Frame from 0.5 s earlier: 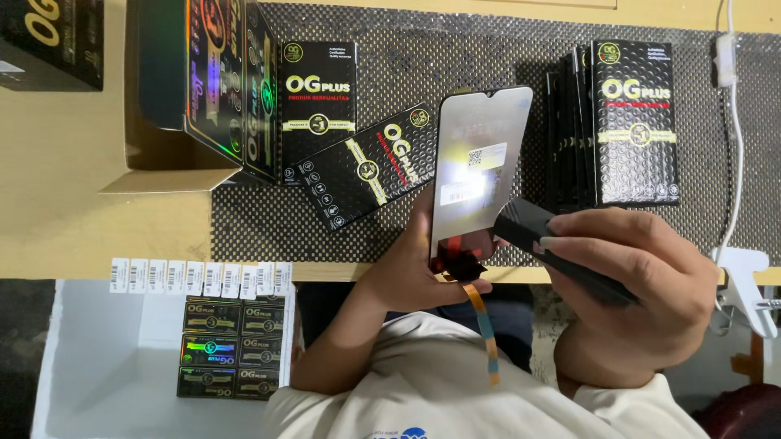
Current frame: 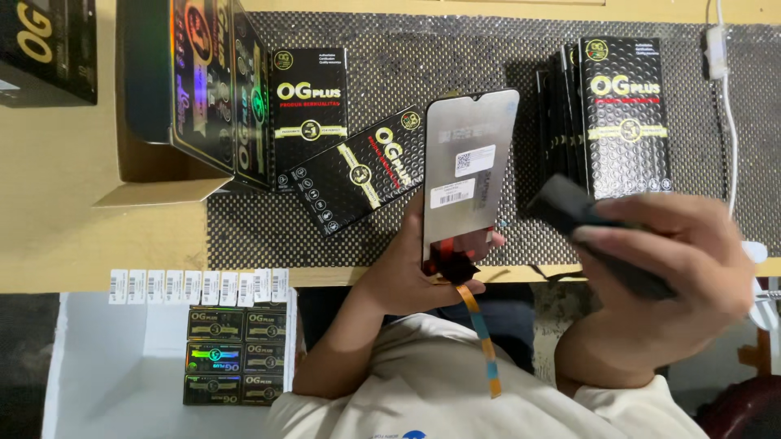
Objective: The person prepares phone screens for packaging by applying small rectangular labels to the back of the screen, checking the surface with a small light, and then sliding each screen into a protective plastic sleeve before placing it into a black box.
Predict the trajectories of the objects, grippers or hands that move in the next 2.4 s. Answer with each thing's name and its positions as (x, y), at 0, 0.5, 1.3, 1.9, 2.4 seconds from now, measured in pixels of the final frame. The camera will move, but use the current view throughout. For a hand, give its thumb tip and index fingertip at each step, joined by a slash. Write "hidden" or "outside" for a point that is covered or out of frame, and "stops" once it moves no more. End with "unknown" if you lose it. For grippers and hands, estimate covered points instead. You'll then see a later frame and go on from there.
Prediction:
phone screen with flex cable: (469, 182) (455, 179) (534, 133) (655, 135) (642, 114)
small black handheld light: (598, 237) (681, 161) hidden hidden hidden
flat black OG Plus box: (362, 173) (362, 173) (362, 173) (398, 190) (474, 202)
left hand: (480, 290)/(458, 191) (467, 263)/(440, 187) (484, 199)/(501, 148) (446, 214)/(422, 122) (509, 243)/(477, 141)
right hand: (568, 234)/(597, 231) (678, 177)/(690, 145) (497, 200)/(502, 162) (640, 190)/(649, 158) (590, 174)/(603, 143)

